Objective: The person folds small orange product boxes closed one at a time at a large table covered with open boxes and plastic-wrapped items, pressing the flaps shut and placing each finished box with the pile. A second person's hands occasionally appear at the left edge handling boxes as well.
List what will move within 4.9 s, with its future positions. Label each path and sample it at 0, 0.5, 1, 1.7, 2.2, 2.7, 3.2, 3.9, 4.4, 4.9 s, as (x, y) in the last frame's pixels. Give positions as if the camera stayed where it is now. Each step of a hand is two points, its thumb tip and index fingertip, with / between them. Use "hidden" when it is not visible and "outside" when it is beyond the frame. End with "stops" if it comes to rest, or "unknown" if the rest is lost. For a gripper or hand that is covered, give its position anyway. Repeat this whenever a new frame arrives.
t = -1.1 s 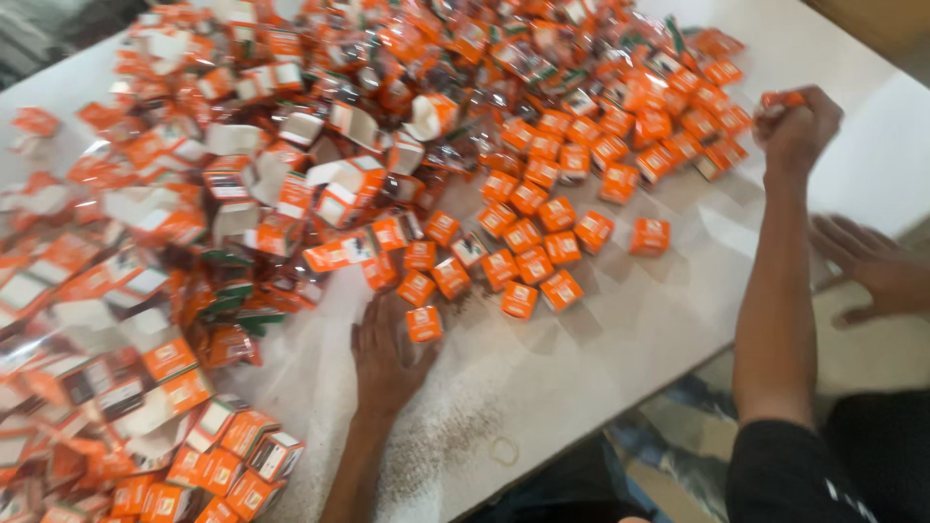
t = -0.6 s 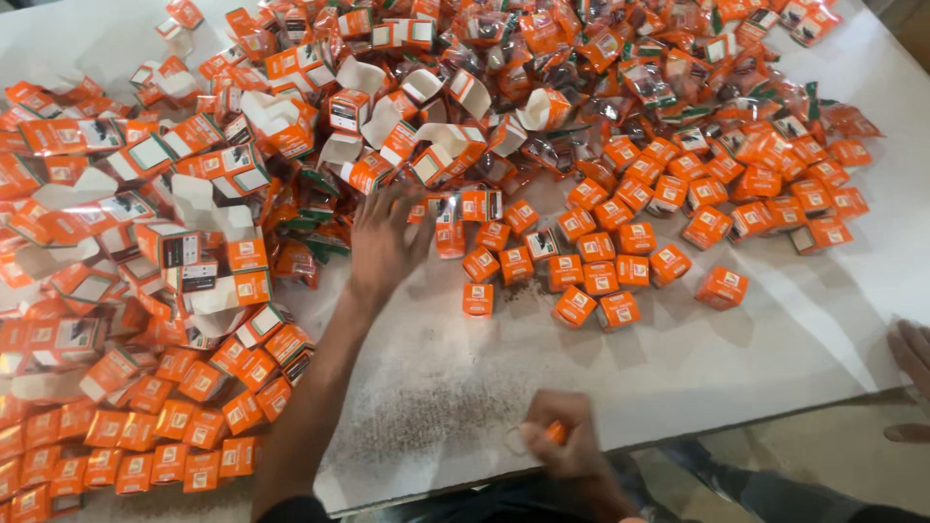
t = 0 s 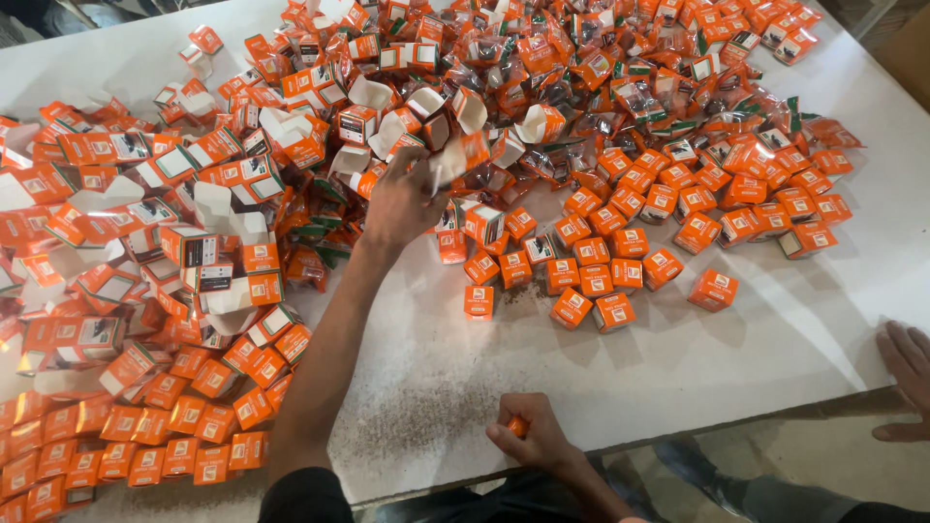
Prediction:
plastic-wrapped orange and green item: (517, 426) (517, 402) (532, 408) (480, 395) (450, 310) (444, 312) (440, 317) (437, 324) (424, 310) hidden
small orange box with white flap: (459, 157) (420, 332) (430, 335) (437, 344) (441, 318) (438, 315) (436, 320) (434, 319) (419, 304) (416, 312)
left hand: (441, 191)/(425, 191) (441, 350)/(429, 328) (453, 358)/(437, 325) (453, 363)/(442, 325) (459, 341)/(427, 284) (452, 344)/(431, 282) (454, 347)/(429, 282) (448, 350)/(424, 286) (436, 330)/(408, 295) (412, 316)/(406, 296)
right hand: (491, 432)/(513, 432) (498, 400)/(492, 384) (510, 397)/(515, 421) (487, 402)/(481, 375) (465, 294)/(454, 284) (442, 329)/(448, 294) (434, 329)/(451, 303) (435, 341)/(436, 319) (432, 347)/(423, 312) (440, 347)/(441, 323)

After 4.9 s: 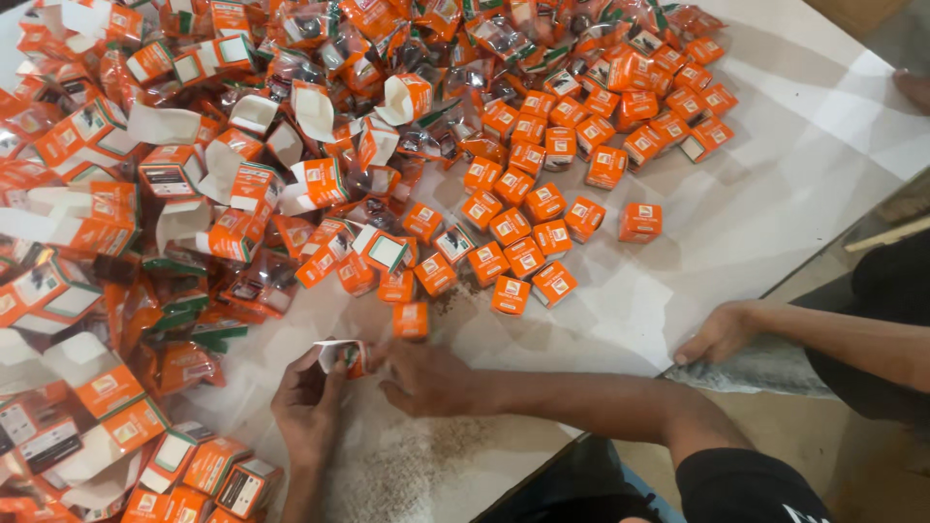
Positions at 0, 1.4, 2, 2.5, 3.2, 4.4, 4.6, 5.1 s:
small orange box with white flap: (344, 359) (356, 329) (364, 348) (374, 363) (375, 362) (464, 261) (460, 262) (460, 269)
small orange box with white flap: (356, 273) (356, 273) (356, 273) (356, 273) (356, 273) (345, 326) (341, 409) (372, 484)
left hand: (341, 365)/(325, 345) (359, 375)/(339, 347) (365, 379)/(349, 357) (367, 387)/(353, 373) (370, 400)/(361, 383) (382, 331)/(310, 309) (385, 417)/(326, 388) (378, 502)/(365, 492)
right hand: (385, 391)/(376, 364) (371, 359)/(354, 333) (376, 364)/(374, 358) (373, 375)/(353, 360) (390, 388)/(371, 379) (469, 292)/(467, 265) (449, 286)/(451, 254) (328, 234)/(331, 219)

